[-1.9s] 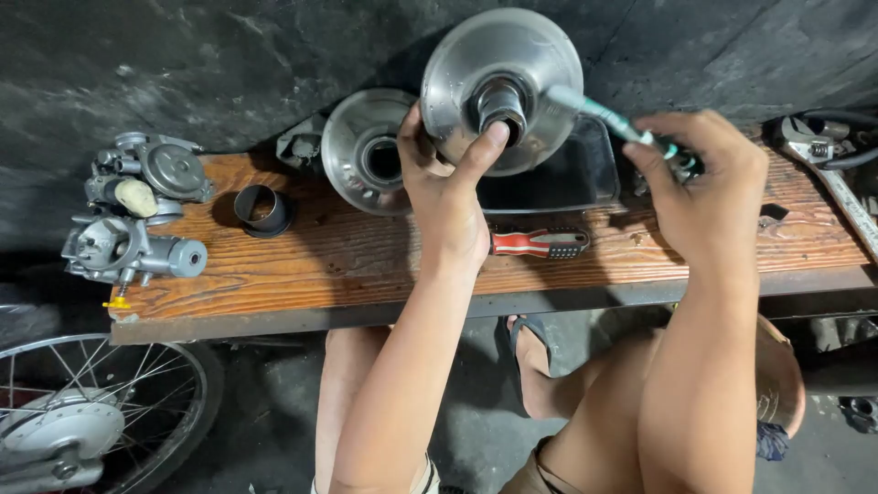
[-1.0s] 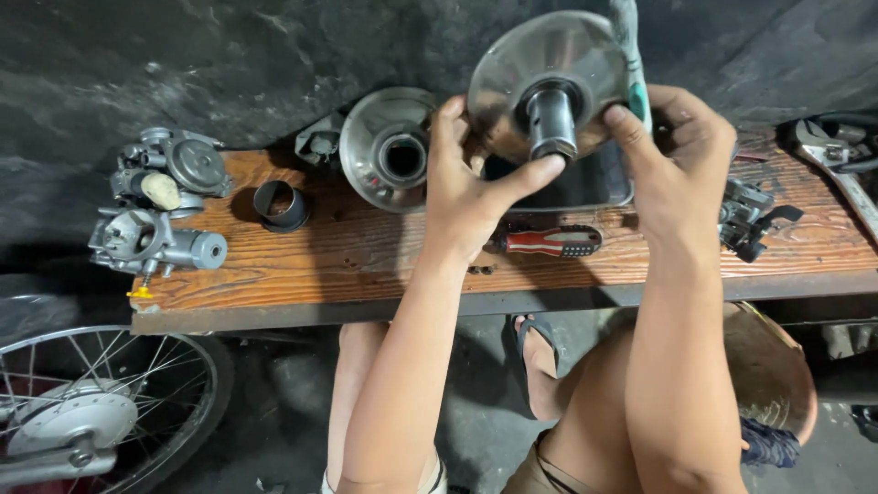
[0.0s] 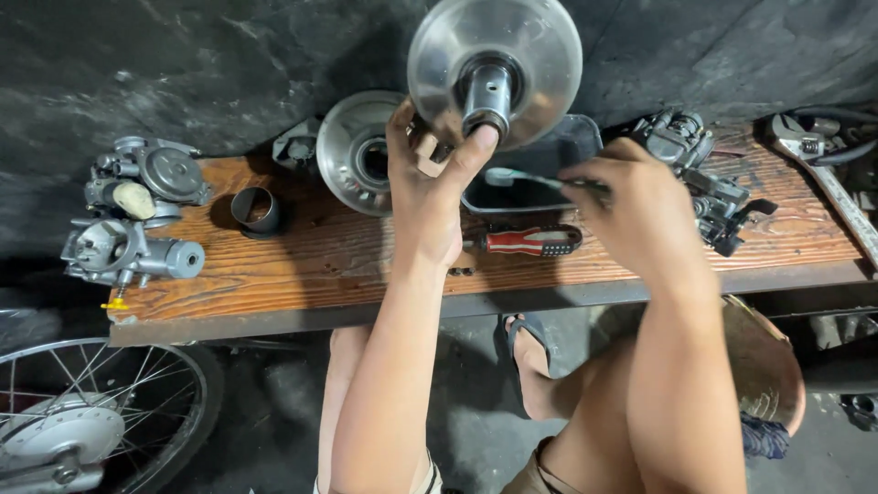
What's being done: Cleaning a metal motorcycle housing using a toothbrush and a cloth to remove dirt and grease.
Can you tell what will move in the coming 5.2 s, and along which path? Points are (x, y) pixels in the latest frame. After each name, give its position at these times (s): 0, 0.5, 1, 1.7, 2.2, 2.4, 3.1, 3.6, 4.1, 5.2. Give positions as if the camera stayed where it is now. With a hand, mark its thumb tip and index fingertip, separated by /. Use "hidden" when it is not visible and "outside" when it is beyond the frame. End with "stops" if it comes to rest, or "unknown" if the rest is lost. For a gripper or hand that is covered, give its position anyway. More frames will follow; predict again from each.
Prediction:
metal pulley disc with shaft and finned back: (494, 75) (483, 73) (488, 76) (497, 77) (495, 74) (499, 80) (518, 87) (526, 94) stops
green and white toothbrush: (551, 184) (610, 174) (618, 132) (589, 131) (605, 146) (628, 120) (600, 106) (614, 82) (614, 76) (585, 102)
left hand: (482, 149)/(426, 91) (469, 138)/(438, 101) (465, 135)/(456, 106) (473, 137)/(458, 113) (472, 133)/(435, 102) (476, 138)/(438, 97) (520, 165)/(439, 91) (544, 169)/(449, 86) (541, 171)/(446, 92) (544, 178)/(467, 85)
right hand: (572, 195)/(567, 179) (635, 195)/(632, 167) (632, 162)/(636, 132) (606, 153)/(606, 126) (627, 166)/(620, 136) (640, 145)/(646, 118) (618, 136)/(623, 111) (628, 120)/(634, 99) (622, 119)/(632, 99) (594, 134)/(605, 105)

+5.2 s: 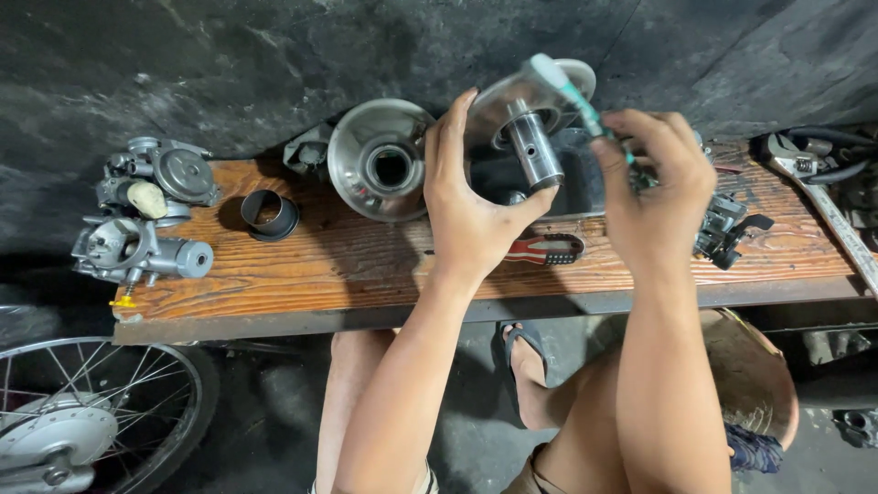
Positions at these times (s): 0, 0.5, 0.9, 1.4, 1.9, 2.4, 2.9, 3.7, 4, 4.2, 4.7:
metal pulley disc with shaft and finned back: (528, 111) (527, 102) (532, 107) (538, 94) (533, 103) (536, 106) (537, 106) (534, 113) (530, 118) (526, 110) (533, 105)
green and white toothbrush: (589, 115) (583, 113) (560, 123) (539, 131) (556, 126) (557, 122) (553, 120) (571, 112) (552, 122) (638, 95) (568, 176)
left hand: (547, 187)/(475, 97) (542, 186)/(476, 92) (547, 185)/(473, 99) (544, 184)/(470, 95) (547, 185)/(461, 83) (550, 184)/(465, 90) (548, 186)/(463, 99) (546, 188)/(466, 101) (546, 189)/(463, 101) stops
right hand: (597, 146)/(607, 119) (597, 149)/(603, 121) (580, 161)/(582, 129) (569, 160)/(567, 133) (580, 152)/(581, 127) (580, 147)/(583, 121) (586, 146)/(583, 118) (601, 135)/(604, 110) (583, 141)/(583, 116) (658, 123)/(663, 98) (589, 186)/(580, 163)

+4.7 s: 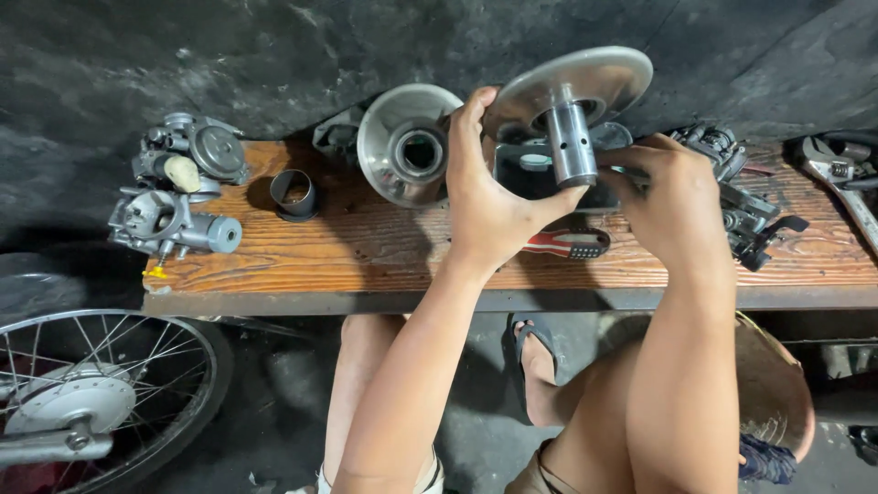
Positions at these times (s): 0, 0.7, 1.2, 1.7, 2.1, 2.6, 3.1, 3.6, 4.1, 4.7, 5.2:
metal pulley disc with shaft and finned back: (567, 97) (589, 114) (549, 99) (332, 168) (253, 212) (274, 216) (340, 167) (509, 141) (473, 144) (468, 151) (412, 191)
dirty gray cloth: (338, 132) (338, 132) (338, 132) (338, 132) (338, 132) (322, 93) (394, 68) (597, 78) (571, 88) (544, 97) (490, 156)
left hand: (575, 181)/(492, 93) (558, 185)/(536, 97) (497, 191)/(452, 113) (387, 205)/(377, 174) (332, 212)/(321, 183) (352, 222)/(344, 196) (410, 195)/(404, 171) (515, 182)/(512, 160) (505, 188)/(503, 169) (486, 188)/(485, 172) (438, 201)/(437, 185)
right hand: (613, 183)/(604, 159) (567, 157)/(569, 133) (518, 148)/(533, 104) (356, 214)/(351, 170) (343, 123)/(315, 78) (342, 99)/(323, 71) (422, 71)/(421, 33) (601, 78)/(580, 77) (585, 54)/(586, 96) (563, 69)/(535, 84) (473, 142)/(481, 111)

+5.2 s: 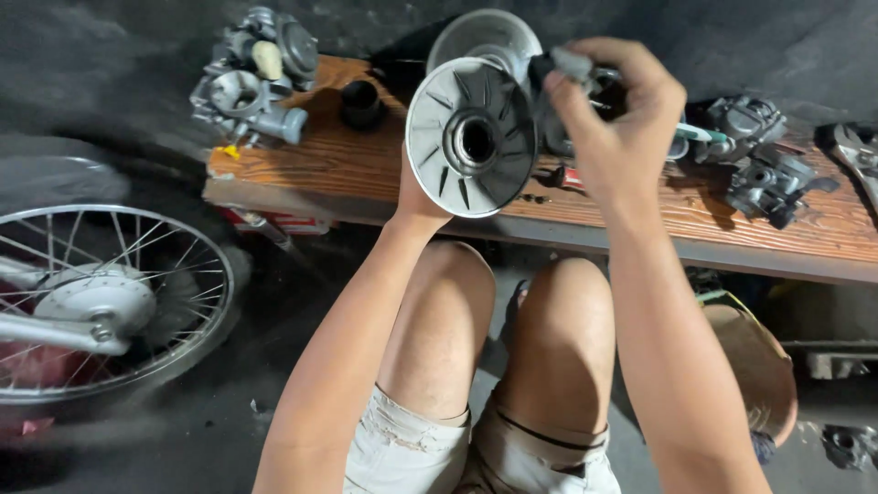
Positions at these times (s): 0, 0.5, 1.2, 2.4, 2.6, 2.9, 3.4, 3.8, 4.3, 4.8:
metal pulley disc with shaft and finned back: (472, 137) (434, 144) (435, 173) (460, 178) (449, 177) (447, 169) (456, 162) (461, 167) (464, 171) (469, 176)
dirty gray cloth: (569, 93) (447, 105) (441, 131) (499, 155) (427, 158) (442, 160) (432, 184) (453, 192) (443, 221) (443, 217)
left hand: (496, 148)/(495, 135) (471, 147)/(469, 134) (464, 161)/(463, 150) (466, 163)/(466, 156) (466, 165)/(464, 158) (462, 169)/(461, 162) (453, 165)/(452, 161) (453, 168)/(452, 165) (452, 174)/(451, 172) (453, 172)/(452, 174)
right hand: (553, 82)/(568, 50) (445, 111)/(438, 90) (446, 153)/(433, 126) (500, 156)/(486, 140) (436, 160)/(431, 138) (444, 163)/(443, 141) (433, 189)/(418, 172) (467, 180)/(447, 175) (432, 225)/(433, 226) (436, 214)/(442, 199)

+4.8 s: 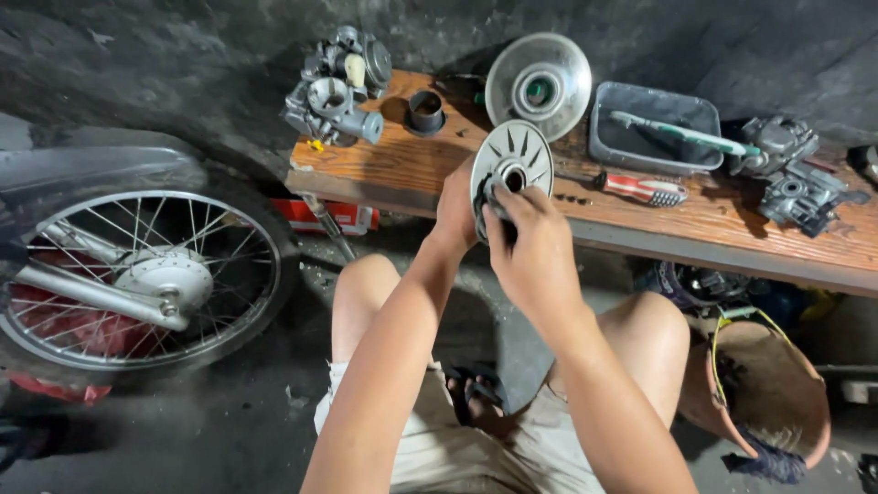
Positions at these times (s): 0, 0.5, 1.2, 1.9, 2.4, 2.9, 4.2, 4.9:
dirty gray cloth: (495, 206) (569, 166) (554, 142) (538, 159) (549, 181) (537, 178) (493, 219) (530, 239)
left hand: (498, 174)/(496, 176) (506, 178)/(503, 171) (503, 182)/(496, 146) (506, 176)/(499, 143) (506, 177)/(500, 145) (506, 176)/(498, 148) stops
right hand: (491, 202)/(495, 191) (557, 165)/(564, 153) (551, 151)/(554, 128) (539, 166)/(546, 149) (558, 170)/(549, 169) (552, 171)/(536, 166) (489, 218)/(489, 203) (523, 230)/(522, 221)

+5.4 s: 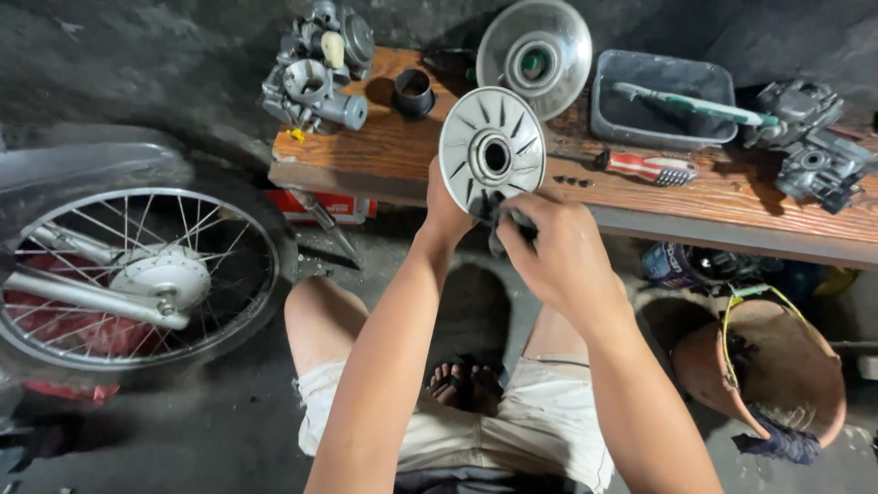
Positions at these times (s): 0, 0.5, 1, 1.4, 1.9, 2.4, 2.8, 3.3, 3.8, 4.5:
dirty gray cloth: (505, 220) (509, 202) (542, 191) (548, 190) (525, 182) (521, 145) (533, 169) (516, 143) (568, 153) (530, 110)
left hand: (496, 155)/(490, 136) (490, 152)/(485, 136) (494, 147)/(489, 133) (496, 146)/(491, 134) (496, 153)/(492, 143) (495, 152)/(493, 144) (492, 153)/(491, 148) (490, 154)/(488, 154) (490, 153)/(486, 151) (496, 152)/(488, 146)
right hand: (503, 218)/(499, 207) (507, 206)/(506, 191) (534, 191)/(532, 175) (539, 184)/(549, 172) (519, 165)/(520, 180) (515, 157)/(515, 148) (544, 160)/(534, 170) (516, 149)/(509, 137) (587, 155)/(565, 153) (538, 140)/(535, 119)

